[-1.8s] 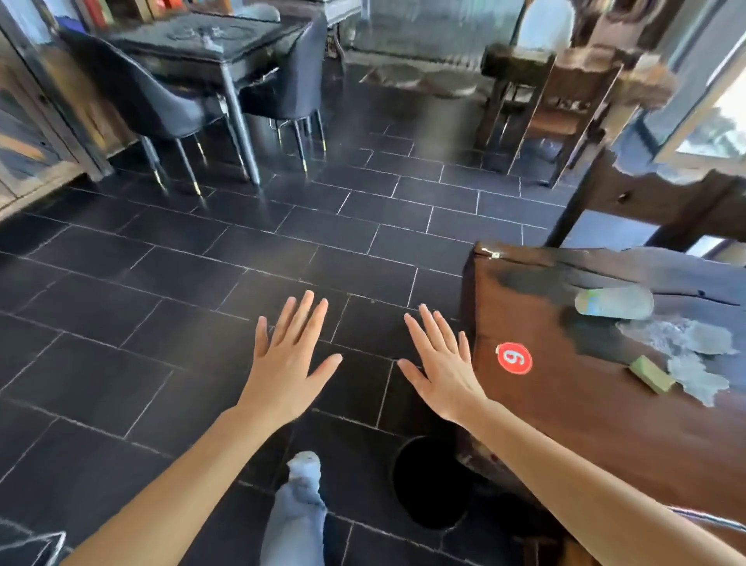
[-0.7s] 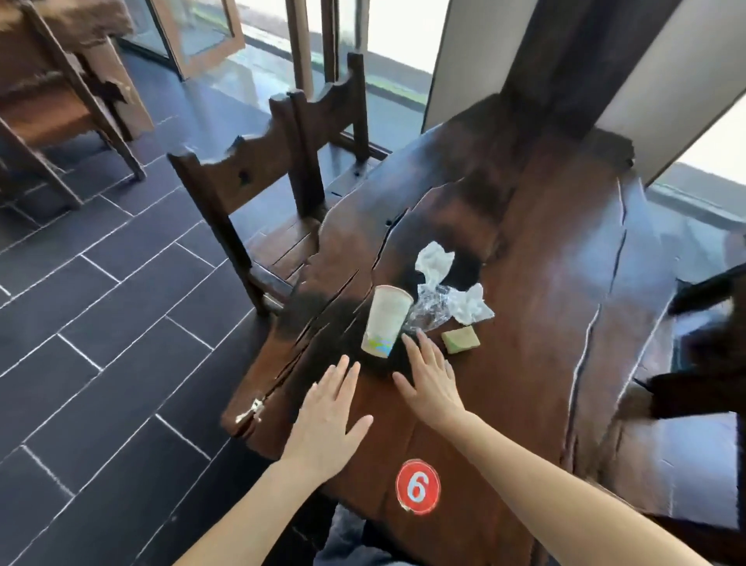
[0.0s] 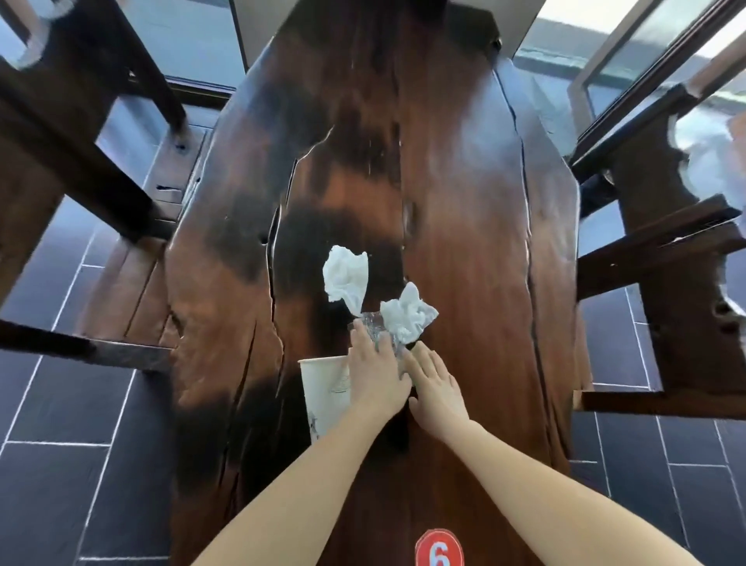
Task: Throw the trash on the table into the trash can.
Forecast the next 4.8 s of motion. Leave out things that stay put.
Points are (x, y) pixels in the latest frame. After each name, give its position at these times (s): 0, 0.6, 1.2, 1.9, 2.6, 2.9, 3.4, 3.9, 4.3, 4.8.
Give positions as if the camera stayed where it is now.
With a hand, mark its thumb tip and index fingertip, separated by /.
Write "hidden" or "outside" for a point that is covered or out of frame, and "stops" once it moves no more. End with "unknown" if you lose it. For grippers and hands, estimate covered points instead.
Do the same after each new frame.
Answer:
clear crumpled plastic wrapper: (375, 327) (433, 422) outside outside (483, 545) hidden hidden hidden hidden hidden
small green box: (430, 417) (443, 469) outside outside outside hidden hidden hidden hidden hidden
crumpled white tissue: (345, 278) (345, 278) (345, 278) (345, 278) (345, 278) (345, 278) (345, 278) (345, 278) (345, 278) (365, 312)
crumpled white tissue: (408, 314) (408, 314) (408, 314) (408, 314) (408, 314) (408, 314) (408, 314) (408, 314) (408, 314) (409, 358)
left hand: (404, 364)/(382, 330) (426, 443)/(421, 450) outside outside outside/(470, 551) outside/(482, 561) outside (420, 465)/(398, 416) (361, 337)/(353, 303) (360, 347)/(359, 333)
right hand: (418, 396)/(406, 347) (426, 477)/(448, 461) outside outside outside/(501, 564) outside/(512, 565) outside (485, 439)/(494, 405) (430, 382)/(439, 347) (408, 380)/(409, 356)

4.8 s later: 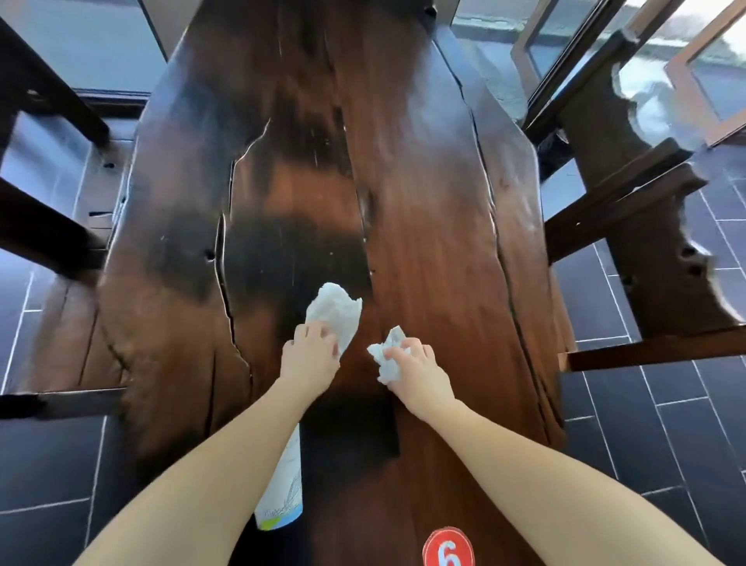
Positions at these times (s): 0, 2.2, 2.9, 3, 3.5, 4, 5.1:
crumpled white tissue: (335, 314) (489, 498) hidden hidden hidden hidden hidden
white paper cup: (282, 484) (282, 484) (282, 484) (282, 484) (282, 484) (282, 484) outside
left hand: (334, 353)/(331, 338) (506, 562)/(487, 541) outside outside (460, 539)/(428, 480) (294, 536)/(256, 497) outside
right hand: (390, 379)/(387, 353) (527, 559)/(524, 544) outside outside/(651, 564) (513, 502)/(514, 452) (297, 443)/(289, 396) outside

